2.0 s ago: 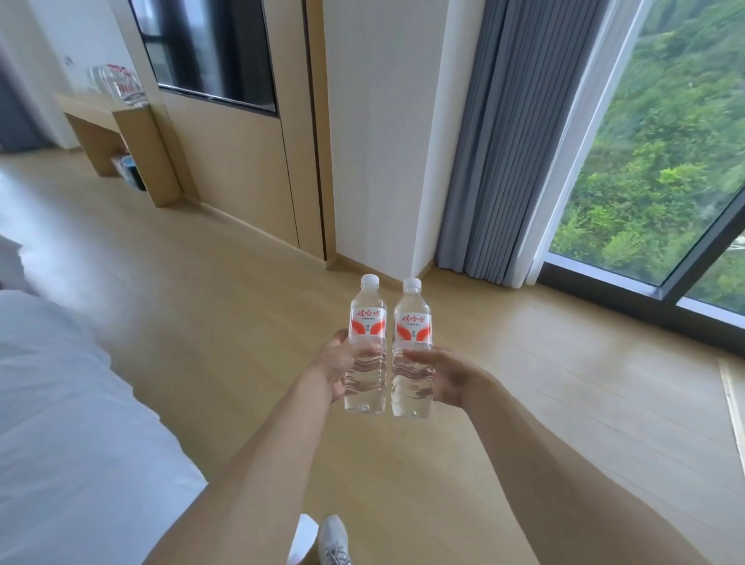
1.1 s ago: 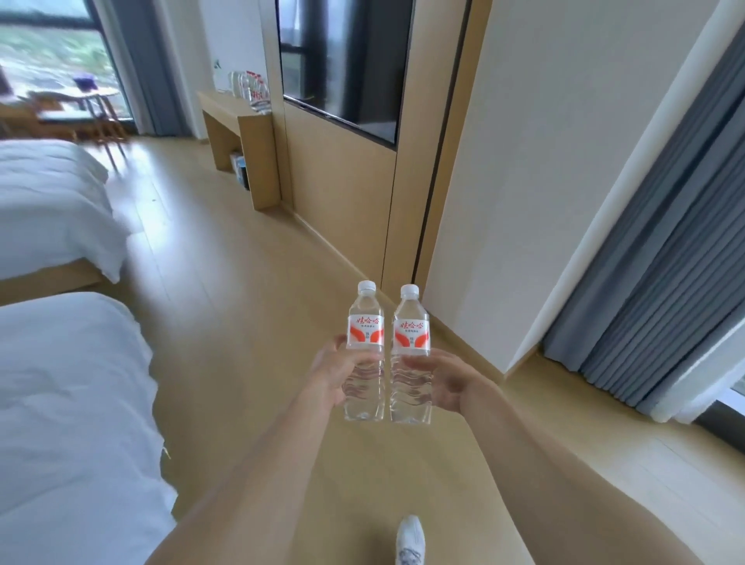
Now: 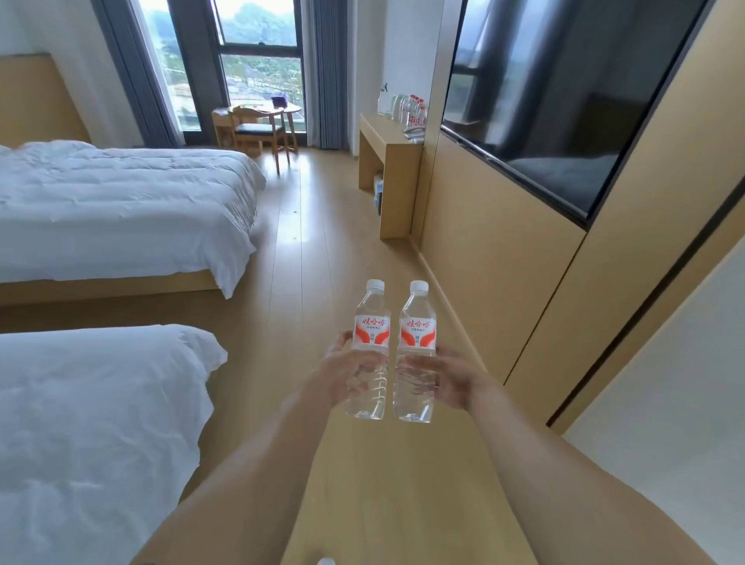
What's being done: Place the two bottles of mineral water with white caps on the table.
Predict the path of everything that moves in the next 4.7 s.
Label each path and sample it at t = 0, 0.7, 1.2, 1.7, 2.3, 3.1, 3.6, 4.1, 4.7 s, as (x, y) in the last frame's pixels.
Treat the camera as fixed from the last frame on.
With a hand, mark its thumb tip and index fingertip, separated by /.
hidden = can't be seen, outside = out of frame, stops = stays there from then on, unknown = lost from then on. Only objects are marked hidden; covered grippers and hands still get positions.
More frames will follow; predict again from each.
white-capped water bottle with red and white label: (370, 351) (334, 243) (322, 195) (318, 178) (313, 153) (302, 132) (305, 123) (302, 112) (303, 106)
white-capped water bottle with red and white label: (417, 353) (361, 248) (343, 197) (337, 178) (329, 152) (314, 130) (316, 123) (312, 114) (313, 110)
left hand: (391, 364)/(371, 337) (343, 244)/(337, 238) (332, 196)/(320, 193) (327, 177)/(317, 176) (318, 153)/(314, 153) (309, 130)/(301, 131) (311, 122)/(305, 122) (305, 111)/(304, 112) (307, 104)/(305, 107)
right hand: (404, 365)/(403, 353) (351, 252)/(352, 250) (337, 199)/(335, 202) (333, 180)/(331, 181) (324, 151)/(326, 154) (310, 128)/(310, 133) (313, 124)/(313, 126) (308, 114)/(310, 117) (309, 109)/(311, 113)

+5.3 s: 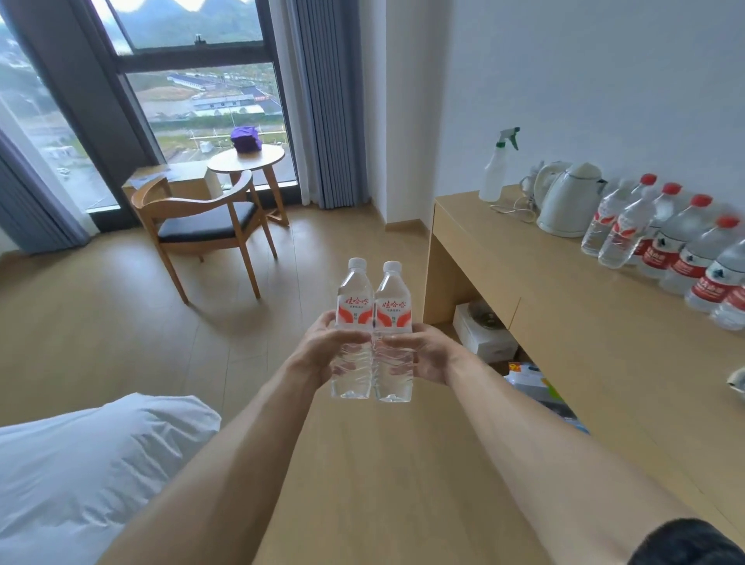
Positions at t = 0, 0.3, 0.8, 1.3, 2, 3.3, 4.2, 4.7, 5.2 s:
white-capped water bottle with red and white label: (354, 331) (396, 290) (447, 230) (526, 229) (620, 234) (629, 225) (648, 214) stops
white-capped water bottle with red and white label: (393, 333) (428, 297) (473, 244) (552, 248) (648, 254) (650, 241) (647, 240) (651, 240) (678, 234)
left hand: (374, 342)/(356, 315) (412, 299)/(400, 281) (458, 242)/(464, 243) (540, 231)/(539, 241) (623, 253)/(626, 241) (635, 238)/(659, 216) (674, 218)/(695, 205) (674, 217)/(692, 204) (674, 217)/(684, 206)
right hand: (382, 345)/(381, 332) (417, 304)/(420, 297) (463, 253)/(469, 253) (539, 258)/(552, 262) (622, 270)/(650, 269) (630, 256)/(664, 252) (640, 256)/(682, 244) (646, 256)/(686, 245) (678, 250)/(712, 244)

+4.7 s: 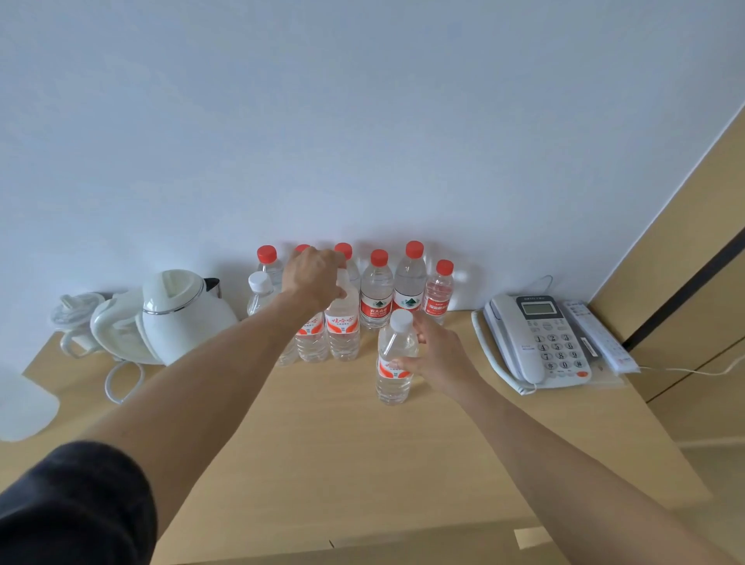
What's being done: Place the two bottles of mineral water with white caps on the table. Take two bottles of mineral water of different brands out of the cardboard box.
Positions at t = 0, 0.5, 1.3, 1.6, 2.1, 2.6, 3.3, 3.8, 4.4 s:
white-capped water bottle with red and white label: (396, 359) (387, 317) (378, 310) (377, 310) (375, 312) (373, 312) (373, 312) hidden hidden
left hand: (345, 289)/(339, 262) (343, 288)/(333, 267) (346, 286)/(333, 266) (345, 287)/(333, 267) (344, 290)/(331, 268) (368, 249)/(353, 242) (643, 323)/(634, 302) outside outside
right hand: (390, 364)/(399, 319) (386, 321)/(398, 293) (375, 311)/(386, 281) (375, 309)/(385, 280) (376, 312)/(386, 282) (429, 293)/(432, 280) (711, 371)/(742, 356) outside unknown

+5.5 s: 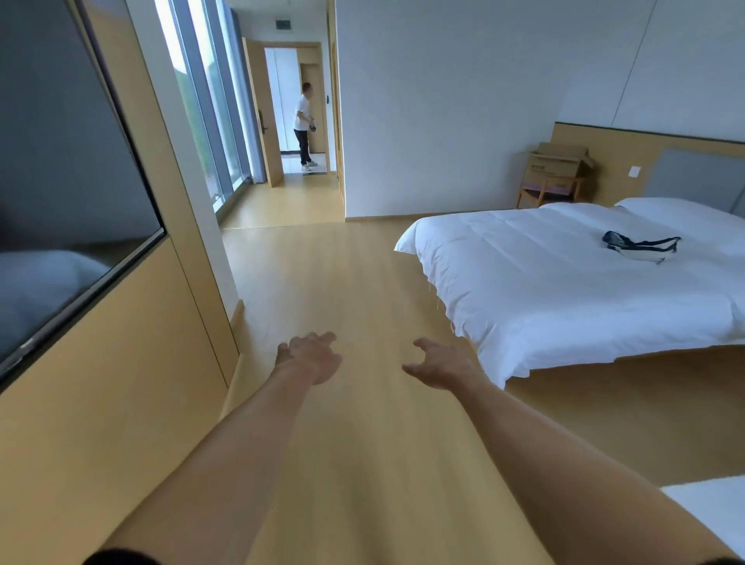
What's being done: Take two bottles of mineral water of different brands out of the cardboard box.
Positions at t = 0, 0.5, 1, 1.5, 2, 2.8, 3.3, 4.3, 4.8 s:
left hand: (337, 350)/(332, 333) (363, 265)/(354, 257) (356, 229)/(352, 225) (346, 207)/(343, 205) (345, 188)/(342, 186) (348, 173)/(347, 172) (352, 164)/(351, 163) (377, 153)/(377, 153) (396, 147)/(397, 148)
right hand: (404, 363)/(416, 341) (404, 271)/(412, 261) (392, 239)/(400, 234) (372, 214)/(379, 211) (366, 192)/(371, 191) (365, 176)/(371, 176) (365, 169)/(371, 169) (389, 157)/(394, 158) (405, 150)/(411, 151)

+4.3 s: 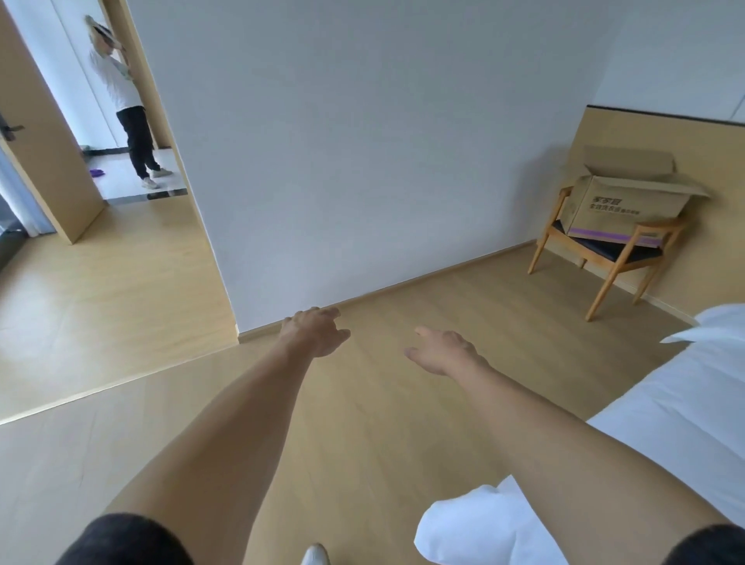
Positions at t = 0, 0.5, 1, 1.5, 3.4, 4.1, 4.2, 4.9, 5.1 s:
left hand: (345, 328)/(337, 311) (386, 242)/(384, 238) (443, 226)/(442, 222) (513, 200)/(507, 199) (683, 166)/(682, 161) (670, 157)/(665, 154) (664, 159)/(660, 156) (620, 178)/(612, 177) (609, 190)/(599, 191)
right hand: (406, 348)/(418, 332) (430, 260)/(446, 255) (480, 243)/(494, 244) (542, 218)/(556, 219) (713, 173)/(726, 173) (698, 155)/(705, 153) (693, 157)/(699, 154) (652, 179)/(651, 179) (649, 189)/(649, 190)

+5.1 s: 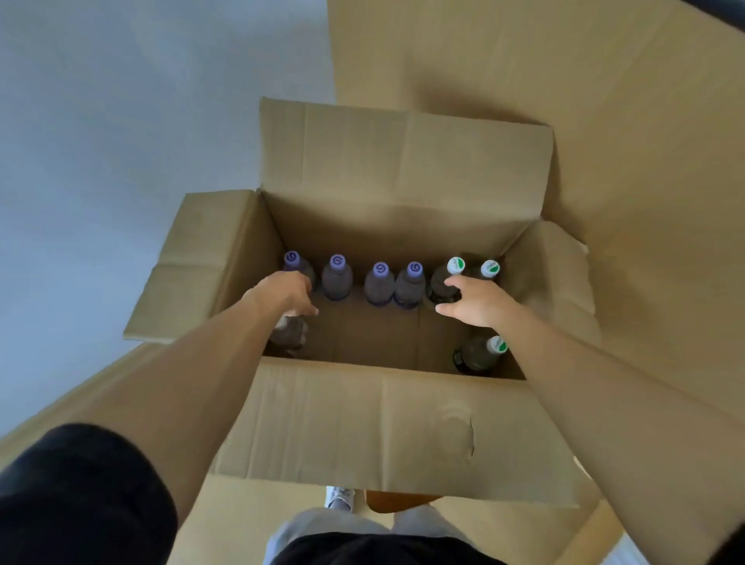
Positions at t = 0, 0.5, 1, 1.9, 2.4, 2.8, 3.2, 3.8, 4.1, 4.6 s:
white-capped water bottle with red and white label: (289, 332) (299, 333) (308, 326) (360, 312) (366, 318) (371, 298) (366, 240) (332, 251) (336, 244) (273, 330)
water bottle with green label: (480, 354) (473, 341) (466, 336) (419, 304) (421, 307) (436, 287) (440, 252) (428, 265) (436, 264) (375, 342)
left hand: (318, 311)/(305, 292) (299, 339)/(291, 318) (307, 328)/(303, 317) (362, 332)/(362, 298) (356, 335)/(367, 310) (368, 301)/(375, 282) (365, 197)/(372, 204) (344, 170)/(364, 213) (364, 222)/(353, 210) (284, 287)/(284, 272)
right hand: (435, 304)/(447, 278) (459, 348)/(459, 328) (474, 338)/(471, 334) (408, 330)/(408, 305) (414, 337)/(418, 309) (434, 286)/(432, 273) (457, 202)/(433, 216) (460, 161)/(421, 196) (422, 183)/(407, 196) (319, 231)/(310, 261)

